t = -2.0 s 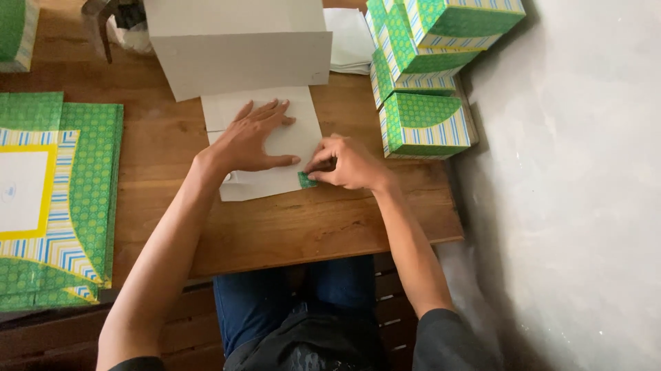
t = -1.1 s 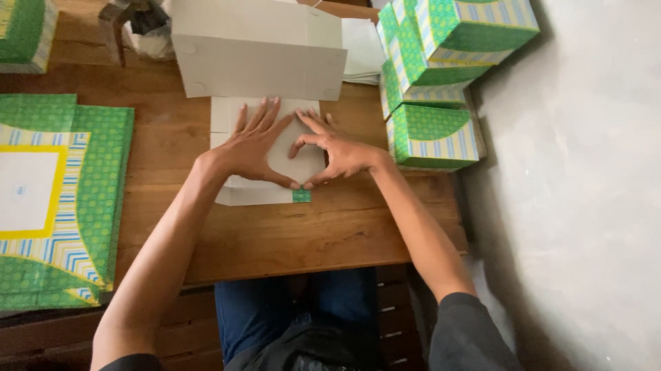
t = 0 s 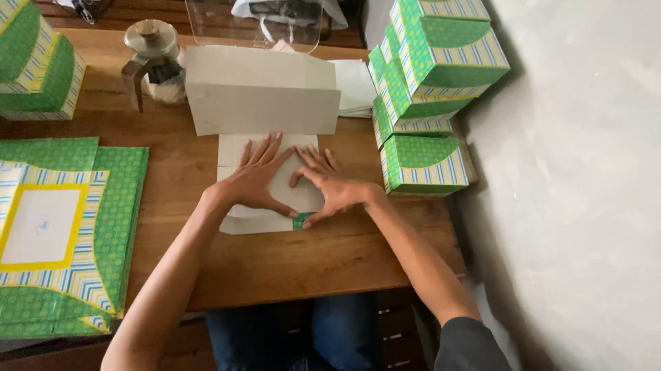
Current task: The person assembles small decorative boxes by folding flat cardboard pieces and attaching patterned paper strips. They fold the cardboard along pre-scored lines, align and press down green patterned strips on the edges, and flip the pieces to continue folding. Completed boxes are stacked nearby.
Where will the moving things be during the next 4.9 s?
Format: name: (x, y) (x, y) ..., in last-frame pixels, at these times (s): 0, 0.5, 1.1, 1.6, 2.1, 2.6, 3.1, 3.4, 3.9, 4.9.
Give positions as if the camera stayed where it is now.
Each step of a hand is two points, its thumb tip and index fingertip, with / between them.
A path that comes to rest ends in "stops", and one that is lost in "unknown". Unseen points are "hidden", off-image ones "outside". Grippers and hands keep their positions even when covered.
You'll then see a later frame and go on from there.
left hand: (299, 224)/(295, 149) (300, 223)/(294, 151) (298, 224)/(293, 152) (300, 225)/(295, 151) (299, 226)/(295, 153) (300, 224)/(295, 152) (299, 224)/(296, 152) (285, 196)/(277, 147) (234, 262)/(204, 239) (237, 227)/(240, 223)
right hand: (300, 235)/(294, 184) (298, 229)/(293, 187) (299, 226)/(293, 190) (300, 239)/(294, 187) (298, 226)/(295, 187) (297, 225)/(293, 188) (296, 239)/(293, 187) (300, 224)/(293, 185) (298, 228)/(257, 219) (295, 224)/(252, 219)

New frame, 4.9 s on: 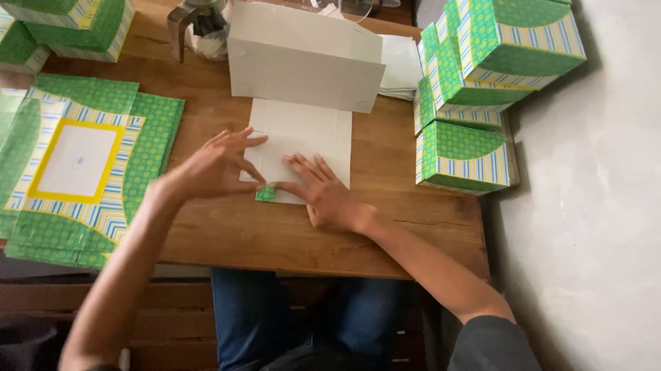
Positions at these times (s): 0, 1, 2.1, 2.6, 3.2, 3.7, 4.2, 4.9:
left hand: (258, 189)/(261, 186) (266, 198)/(275, 123) (265, 193)/(277, 126) (264, 203)/(280, 125) (261, 192)/(278, 127) (264, 200)/(281, 130) (249, 197)/(271, 186) (258, 170)/(250, 163)
right hand: (315, 197)/(274, 184) (316, 196)/(274, 183) (315, 197)/(275, 185) (314, 196)/(273, 184) (314, 196)/(274, 183) (319, 198)/(280, 185) (345, 196)/(334, 193) (346, 177)/(358, 183)

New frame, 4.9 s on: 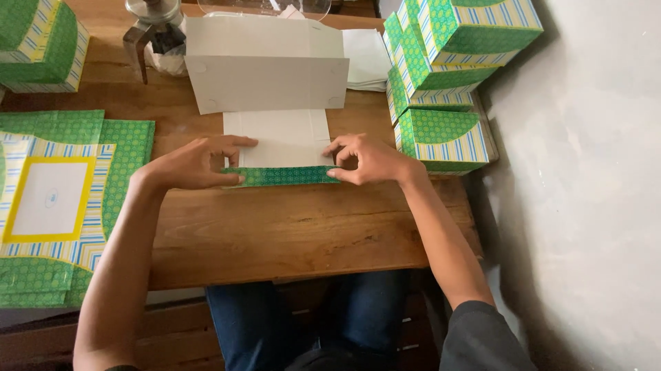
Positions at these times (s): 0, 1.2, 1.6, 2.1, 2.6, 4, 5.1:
left hand: (240, 182)/(231, 176) (302, 193)/(302, 178) (305, 194)/(305, 175) (307, 193)/(308, 177) (308, 194)/(305, 186) (306, 194)/(302, 191) (305, 199)/(303, 190)
right hand: (330, 176)/(343, 180) (330, 170)/(327, 170) (330, 175)/(327, 175) (323, 166)/(330, 181) (320, 171)/(321, 160) (312, 198)/(320, 152) (317, 199)/(317, 157)

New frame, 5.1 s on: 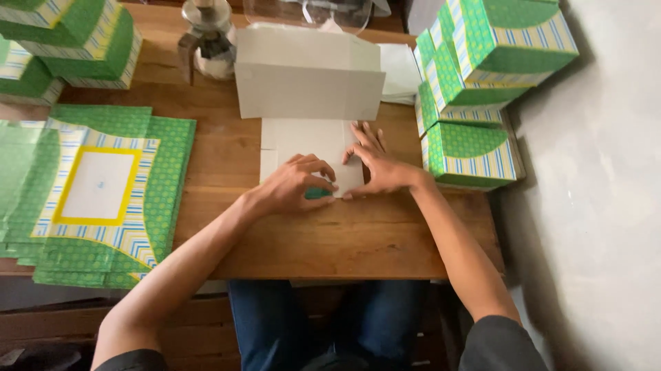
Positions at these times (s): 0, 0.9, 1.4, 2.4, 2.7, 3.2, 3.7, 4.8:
left hand: (333, 202)/(332, 193) (269, 199)/(271, 178) (280, 197)/(291, 178) (274, 186)/(278, 164) (280, 197)/(279, 164) (277, 193)/(279, 163) (274, 183)/(280, 163) (279, 198)/(283, 164)
right hand: (343, 203)/(346, 163) (313, 193)/(303, 159) (314, 194)/(300, 163) (302, 199)/(293, 182) stops

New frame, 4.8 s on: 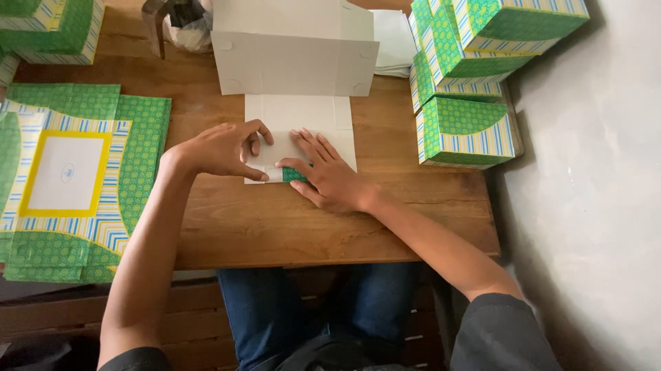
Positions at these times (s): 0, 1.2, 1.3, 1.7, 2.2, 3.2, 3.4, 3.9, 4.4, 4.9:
white and green cardboard box blank: (296, 91) (305, 94) (306, 95) (306, 98) (303, 100) (301, 99) (301, 99) (299, 106) (300, 106) (303, 111)
left hand: (265, 182)/(268, 144) (263, 181)/(280, 178) (269, 178)/(285, 182) (290, 182)/(304, 179) (296, 209)/(303, 179) (329, 173)/(328, 147) (333, 162)/(327, 118) (336, 155)/(334, 130) (336, 161)/(331, 127) (333, 179)/(339, 152)
right hand: (290, 183)/(279, 163) (364, 165)/(358, 170) (356, 163)/(350, 169) (363, 160)/(360, 170) (371, 144)/(369, 146) (348, 142)/(343, 135) (340, 148)/(336, 137) (343, 155)/(352, 160) (367, 190)/(367, 178) (348, 143)/(345, 135)

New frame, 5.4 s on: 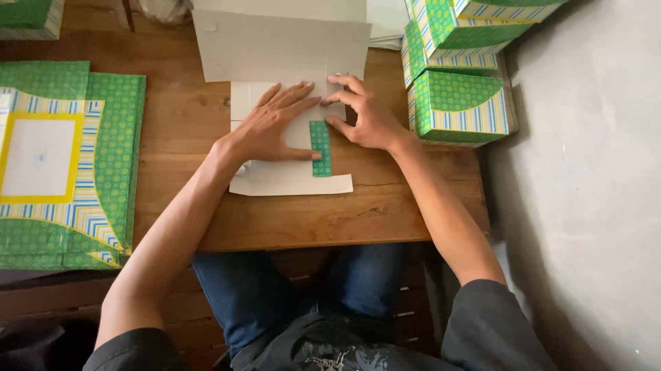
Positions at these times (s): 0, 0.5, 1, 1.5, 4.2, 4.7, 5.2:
left hand: (320, 162)/(321, 103) (318, 161)/(320, 102) (316, 143)/(321, 102) (316, 141)/(318, 100) unknown
right hand: (327, 122)/(325, 108) (322, 125)/(324, 105) (321, 142)/(323, 107) (322, 168)/(318, 101) (326, 130)/(322, 102) (325, 125)/(320, 103) (326, 143)/(321, 101)

